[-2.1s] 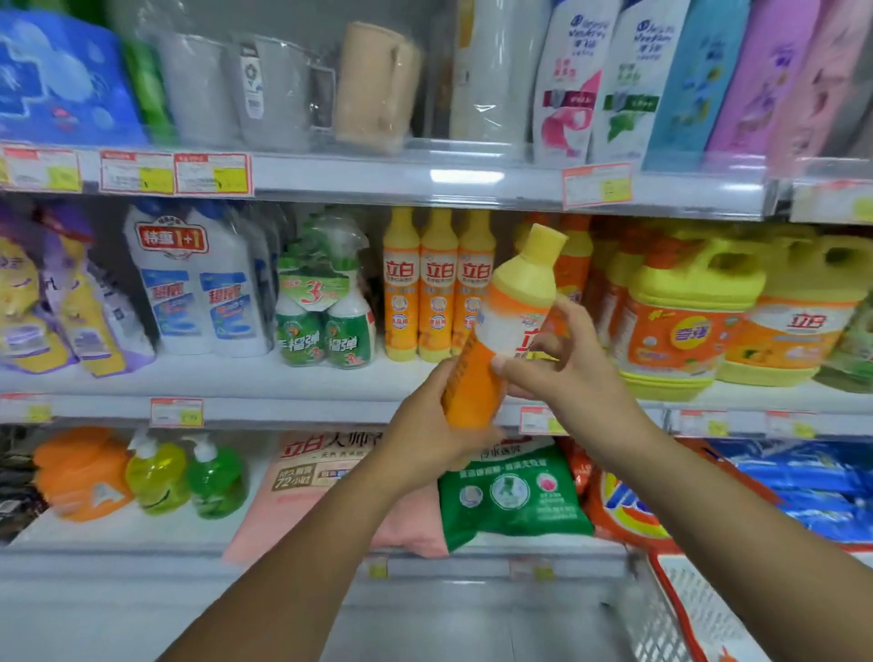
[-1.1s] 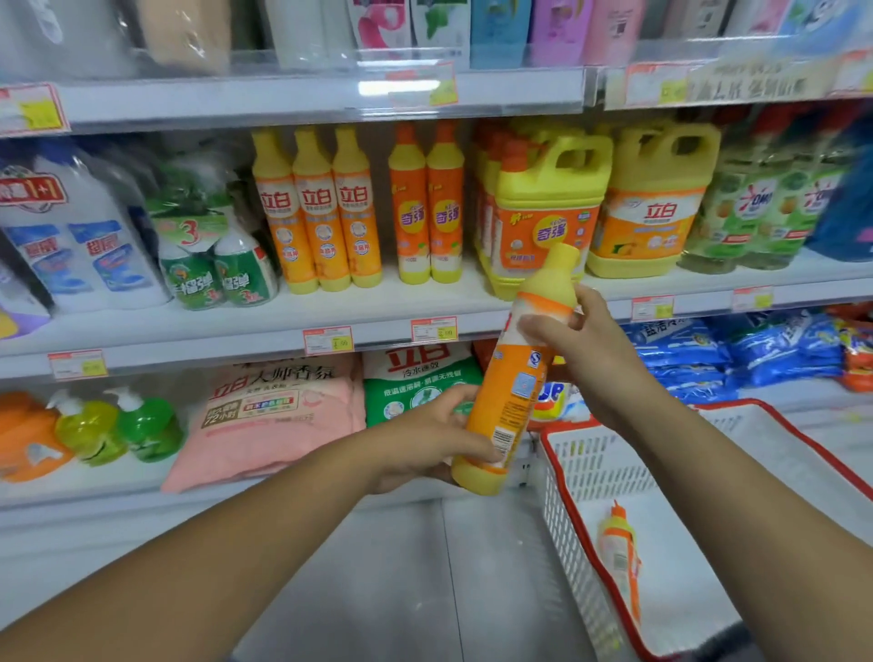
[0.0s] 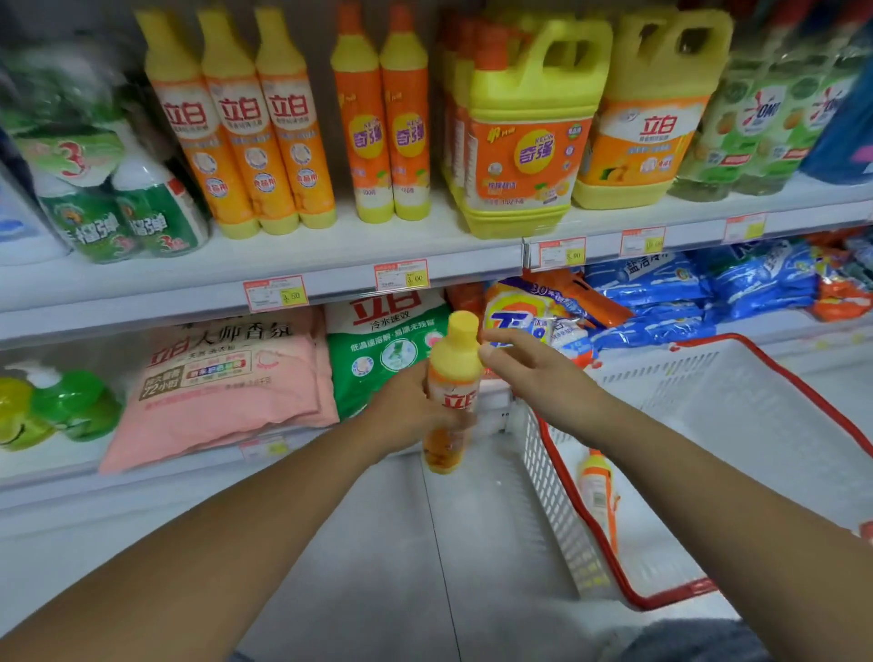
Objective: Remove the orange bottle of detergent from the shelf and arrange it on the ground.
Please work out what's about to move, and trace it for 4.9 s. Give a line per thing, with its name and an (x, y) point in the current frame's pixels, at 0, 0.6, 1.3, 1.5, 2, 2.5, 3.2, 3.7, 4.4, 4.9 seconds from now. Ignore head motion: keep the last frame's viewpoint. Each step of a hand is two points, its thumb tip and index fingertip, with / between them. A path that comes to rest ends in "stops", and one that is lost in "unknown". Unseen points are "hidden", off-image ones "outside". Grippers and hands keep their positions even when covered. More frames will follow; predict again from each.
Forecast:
orange detergent bottle with yellow cap: (452, 392) (448, 466) stops
orange detergent bottle with yellow cap: (296, 123) (296, 123) (296, 123) (296, 123) (296, 123) (300, 125) (450, 289) (484, 324) (422, 401) (401, 489)
left hand: (477, 419)/(467, 379) (469, 489)/(454, 468) (389, 404)/(395, 361) (326, 289)/(315, 249) (312, 278)/(301, 256) (306, 265)/(277, 238) (458, 409)/(433, 338) (483, 427)/(461, 336) (453, 404)/(441, 357) (421, 507)/(402, 473)
right hand: (479, 349)/(475, 332) (540, 453)/(547, 420) (516, 412)/(520, 389) (425, 300)/(424, 272) (315, 180)/(326, 142) (288, 179)/(314, 137) (430, 230)/(478, 171) (488, 262)/(508, 225) (433, 317)/(425, 294) (530, 460)/(541, 420)

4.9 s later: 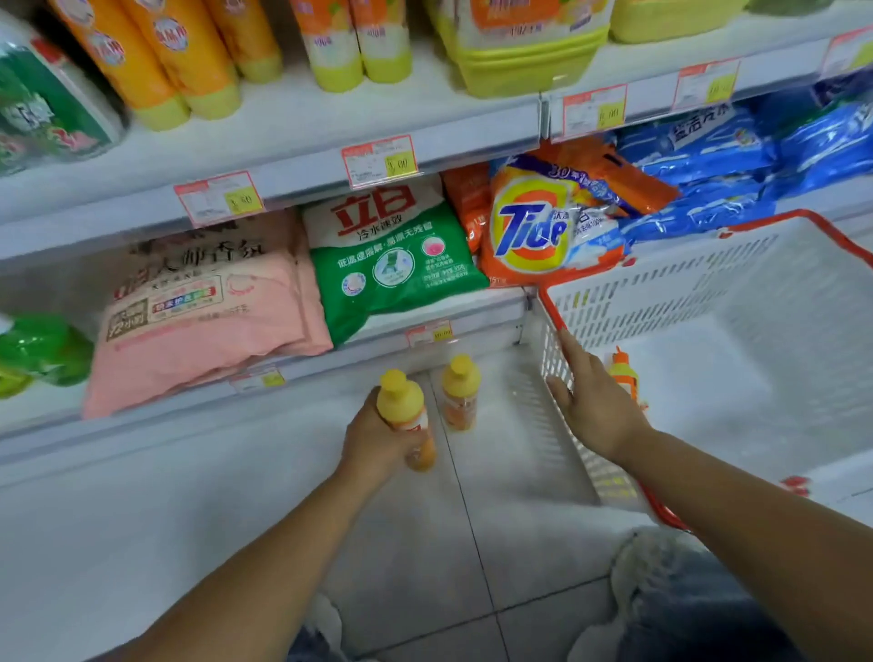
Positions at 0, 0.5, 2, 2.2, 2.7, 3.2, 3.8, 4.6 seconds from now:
orange detergent bottle with yellow cap: (405, 419) (417, 419) hidden hidden (420, 428) stops
orange detergent bottle with yellow cap: (184, 48) (184, 48) outside outside (238, 80) (442, 250) (478, 367) (498, 424)
left hand: (429, 434)/(407, 398) (448, 433)/(422, 410) (225, 148)/(159, 104) (216, 164)/(110, 53) (372, 332)/(330, 228) (488, 362)/(443, 258) (498, 367)/(490, 289) (521, 447)/(501, 408)
right hand: (550, 377)/(563, 331) (561, 368)/(561, 331) (127, 25)/outside (114, 43)/outside (339, 24)/outside (474, 138)/(489, 80) (492, 291)/(474, 217) (571, 381)/(573, 345)

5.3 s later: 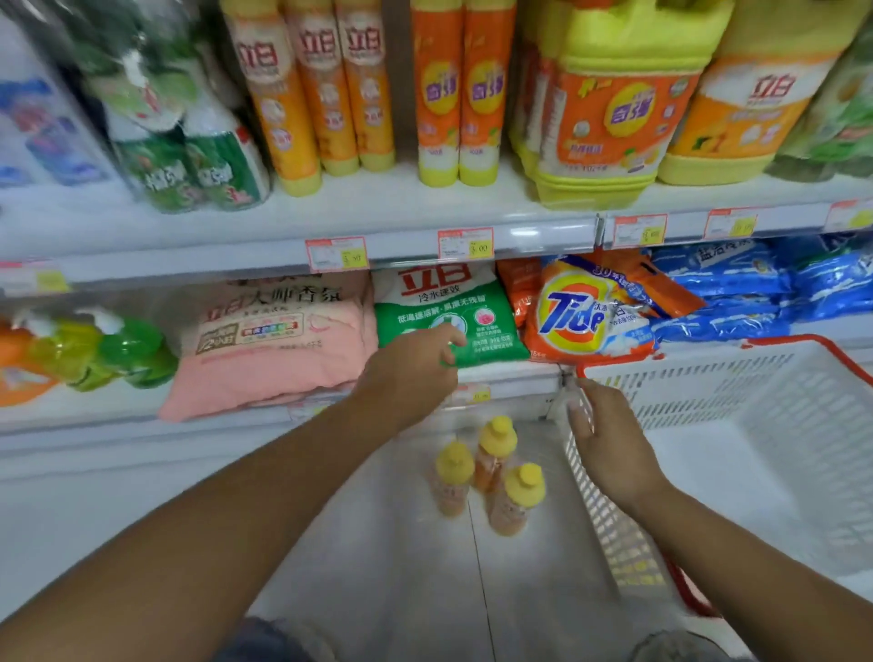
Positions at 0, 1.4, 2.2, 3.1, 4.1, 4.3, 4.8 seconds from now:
orange detergent bottle with yellow cap: (274, 93) (269, 99) (486, 309) (510, 320) (455, 349) (415, 374) (388, 445)
left hand: (446, 369)/(464, 341) (290, 226)/(220, 136) (453, 462)/(467, 369) (490, 437)/(472, 336) (433, 429)/(424, 347) (389, 446)/(388, 376) (285, 458)/(297, 424)
right hand: (569, 401)/(568, 387) (207, 98)/(240, 36) (506, 230)/(525, 176) (540, 213)/(539, 192) (449, 284)/(458, 274) (385, 336)/(405, 315) (366, 442)/(379, 421)

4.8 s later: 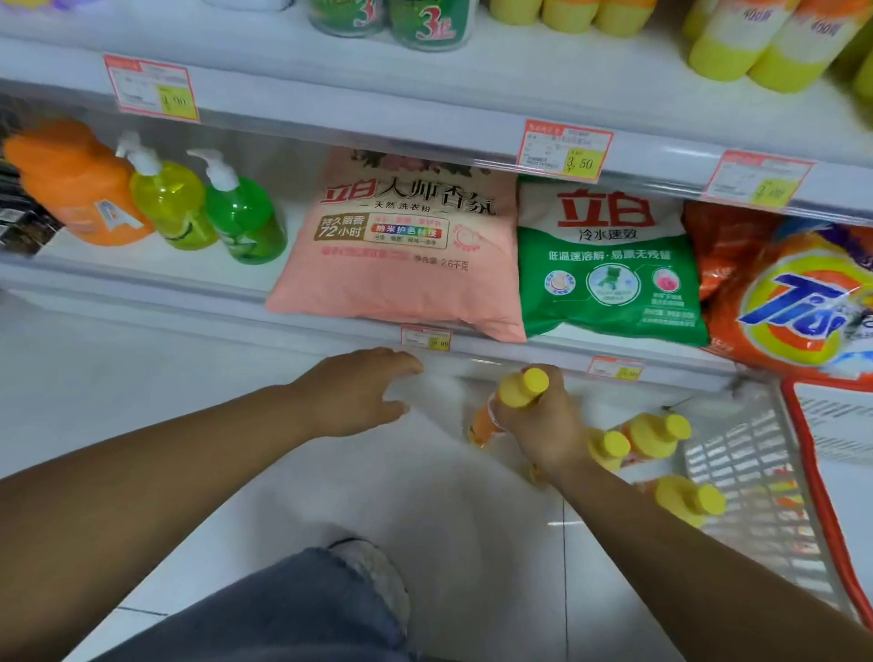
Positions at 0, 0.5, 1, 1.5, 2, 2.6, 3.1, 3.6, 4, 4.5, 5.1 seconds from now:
orange detergent bottle with yellow cap: (625, 14) (625, 14) (625, 14) outside outside outside outside (803, 272) (719, 255) (867, 324) (556, 475)
left hand: (411, 401)/(423, 362) (446, 353)/(458, 308) (538, 121)/(519, 43) (537, 140)/(513, 87) (563, 106)/(529, 16) (858, 400)/(794, 203) (872, 591)/(871, 410) (719, 442)/(699, 325) (644, 410)/(616, 272) (686, 484)/(679, 348) (420, 467)/(436, 392)
right hand: (499, 405)/(520, 386) (489, 407)/(524, 362) outside outside outside unknown

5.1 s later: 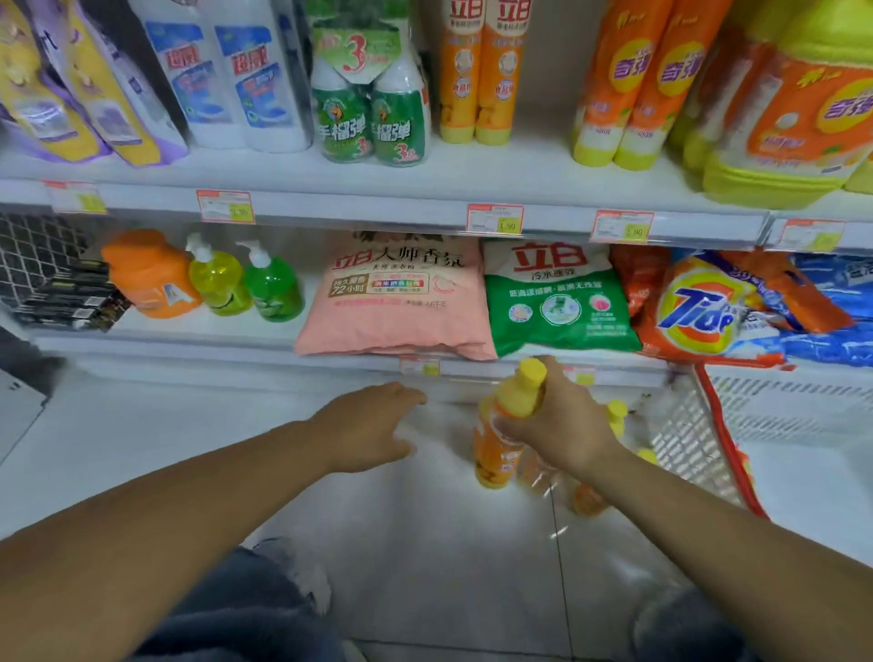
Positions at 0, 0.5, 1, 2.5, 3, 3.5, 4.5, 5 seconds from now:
orange detergent bottle with yellow cap: (507, 423) (505, 461) (511, 467) stops
orange detergent bottle with yellow cap: (501, 66) (501, 66) (501, 66) (537, 148) (568, 211) (613, 237) (576, 267) (481, 355)
left hand: (419, 442)/(427, 391) (412, 488)/(414, 450) (451, 317)/(454, 275) (543, 285)/(525, 216) (548, 325)/(553, 248) (592, 340)/(589, 262) (604, 298)/(588, 258) (505, 377)/(498, 330)
right hand: (497, 417)/(521, 383) (496, 466)/(511, 437) (539, 328)/(542, 315) (511, 162)/(517, 150) (605, 160)/(589, 148) (675, 157)/(676, 113) (625, 175)/(637, 140) (485, 329)/(488, 274)

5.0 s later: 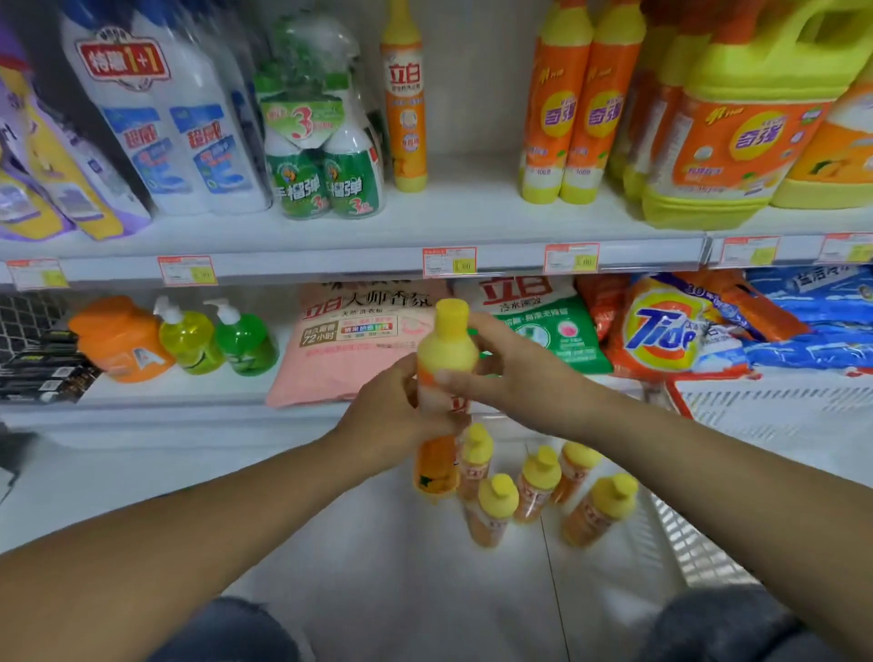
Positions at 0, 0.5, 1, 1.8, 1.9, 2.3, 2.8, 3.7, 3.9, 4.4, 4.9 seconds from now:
orange detergent bottle with yellow cap: (443, 397) (406, 470) (411, 482) stops
orange detergent bottle with yellow cap: (405, 96) (405, 96) (405, 96) (405, 96) (405, 96) (404, 93) (438, 127) (529, 251) (519, 255) (500, 265) (501, 265)
left hand: (466, 419)/(456, 372) (427, 490)/(408, 459) (430, 495)/(406, 446) (405, 258)/(390, 217) (405, 259)/(392, 233) (404, 263)/(392, 236) (440, 240)/(428, 197) (535, 395)/(505, 305) (497, 380)/(506, 327) (518, 368)/(498, 313) (503, 376)/(491, 312)
right hand: (435, 375)/(436, 321) (494, 496)/(492, 473) (494, 492)/(499, 489) (460, 192)/(457, 177) (436, 171)/(445, 149) (386, 139)/(419, 97) (415, 171)/(426, 158) (513, 228)/(527, 202) (514, 229)/(538, 170) (502, 230)/(526, 166) (515, 238)/(495, 212)

